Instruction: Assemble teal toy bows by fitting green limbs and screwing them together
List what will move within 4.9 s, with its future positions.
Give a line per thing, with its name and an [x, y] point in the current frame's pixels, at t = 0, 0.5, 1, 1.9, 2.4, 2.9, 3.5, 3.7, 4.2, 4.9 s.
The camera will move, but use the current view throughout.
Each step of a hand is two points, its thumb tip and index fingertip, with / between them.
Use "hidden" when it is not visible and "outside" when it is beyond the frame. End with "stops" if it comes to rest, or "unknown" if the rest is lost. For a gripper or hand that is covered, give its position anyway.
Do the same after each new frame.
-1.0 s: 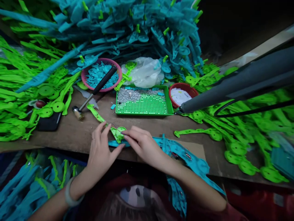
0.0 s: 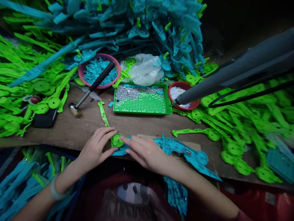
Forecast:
left hand: [115, 146]/[116, 133] [116, 145]/[116, 132] [114, 143]/[115, 131] [115, 144]/[112, 134] [116, 143]/[114, 135] [115, 143]/[115, 137] [120, 145]/[121, 140] [118, 144]/[119, 141] [120, 144]/[119, 141] [121, 145]/[120, 142]
right hand: [127, 151]/[119, 141] [120, 153]/[117, 135] [117, 138]/[117, 139] [120, 138]/[120, 142] [121, 141]/[121, 143] [122, 140]/[122, 141] [124, 138]/[123, 138] [122, 140]/[119, 137] [124, 139]/[122, 138] [123, 144]/[124, 143]

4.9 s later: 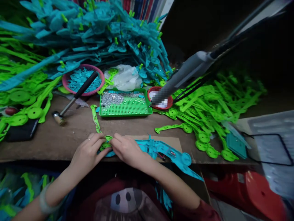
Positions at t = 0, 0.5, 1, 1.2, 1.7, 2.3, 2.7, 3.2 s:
teal toy bow body: [152, 147] [152, 147] [153, 145] [153, 143] [153, 142] [152, 141] [151, 139] [146, 152]
left hand: [108, 147]/[107, 144] [108, 147]/[107, 143] [110, 146]/[113, 144] [113, 144]/[113, 144] [114, 145]/[115, 142] [113, 146]/[115, 142] [113, 145]/[115, 142] [113, 146]/[123, 141]
right hand: [111, 146]/[112, 146] [115, 147]/[115, 148] [123, 142]/[123, 145] [124, 141]/[124, 144] [126, 143]/[123, 142] [128, 142]/[125, 143] [127, 143]/[123, 139] [140, 145]/[139, 145]

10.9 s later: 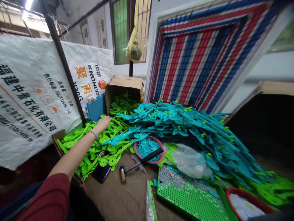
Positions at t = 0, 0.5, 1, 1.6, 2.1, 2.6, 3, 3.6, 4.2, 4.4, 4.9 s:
green limb half, ribbed inner side: [152, 201] [152, 201] [154, 220] outside outside outside hidden hidden hidden hidden hidden
clear curved plastic blade: [149, 206] [149, 206] [149, 206] [148, 219] [151, 219] [152, 219] [153, 220] [153, 218] [151, 220] outside outside
green limb cover, smooth outer side: hidden hidden [128, 189] outside outside outside outside outside outside outside outside
left hand: [112, 123]/[111, 120] [121, 122]/[121, 119] [137, 184]/[128, 190] outside/[143, 216] outside/[150, 208] outside/[149, 211] outside/[149, 214] outside outside [150, 205]/[148, 192] [156, 198]/[155, 201]

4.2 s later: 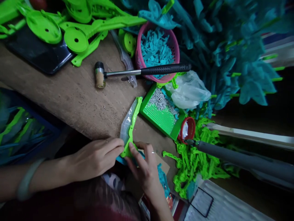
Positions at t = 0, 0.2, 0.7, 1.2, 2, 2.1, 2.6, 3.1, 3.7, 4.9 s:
green limb half, ribbed inner side: hidden hidden hidden [94, 118] [75, 118] [75, 118] [73, 121] [72, 122] hidden hidden
teal toy bow body: [159, 173] [159, 173] [163, 171] [172, 173] [186, 179] [186, 178] [179, 175] [174, 170] [177, 165] [164, 155]
clear curved plastic blade: [126, 126] [123, 128] [114, 128] [102, 132] hidden hidden hidden hidden [104, 124] [108, 117]
green limb cover, smooth outer side: [131, 129] [131, 128] [131, 134] [131, 139] [126, 138] [125, 138] [123, 144] [120, 142] [135, 135] [122, 122]
gray electric screwdriver: [243, 161] [243, 161] [243, 161] [243, 161] [243, 161] [243, 161] [243, 161] [243, 161] [243, 161] [230, 121]
left hand: [115, 151]/[127, 149] [132, 118]/[130, 104] [148, 118]/[139, 117] [137, 124]/[134, 116] [125, 155]/[122, 145] [124, 155]/[121, 145] [125, 157]/[131, 151] [125, 157]/[127, 149] [145, 107]/[131, 105] [122, 157]/[134, 150]
right hand: [129, 156]/[128, 142] [128, 157]/[128, 144] [130, 161]/[129, 153] [136, 164]/[138, 155] [138, 166]/[145, 160] [138, 167]/[144, 162] [138, 164]/[139, 154] [134, 163]/[135, 157] [139, 156]/[140, 152] [206, 109]/[207, 105]

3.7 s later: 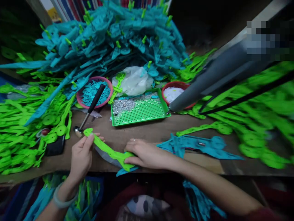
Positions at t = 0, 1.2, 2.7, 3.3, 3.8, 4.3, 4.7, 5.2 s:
teal toy bow body: [177, 145] [165, 140] [155, 150] [158, 142] [164, 141] [155, 146] [158, 141] [157, 146]
clear curved plastic blade: [106, 156] [109, 145] [109, 145] [112, 149] [116, 151] [112, 149] stops
green limb cover, smooth outer side: [109, 151] [115, 145] [114, 144] [117, 148] [118, 146] [117, 148] stops
gray electric screwdriver: [221, 72] [160, 83] [170, 109] [158, 85] [124, 149] [171, 101] [160, 82] [169, 73]
left hand: [95, 134]/[100, 135] [128, 172]/[132, 160] [129, 172]/[132, 158] [129, 174]/[136, 159] [131, 176]/[137, 168] [127, 174]/[134, 161] [128, 171]/[135, 160] [127, 175]/[134, 163]
right hand: [126, 163]/[130, 159] [138, 93]/[142, 87] [125, 123]/[127, 120] [135, 94]/[137, 88] [102, 151]/[102, 141] [121, 106]/[125, 112] [136, 92]/[139, 87] [131, 89]/[135, 83]

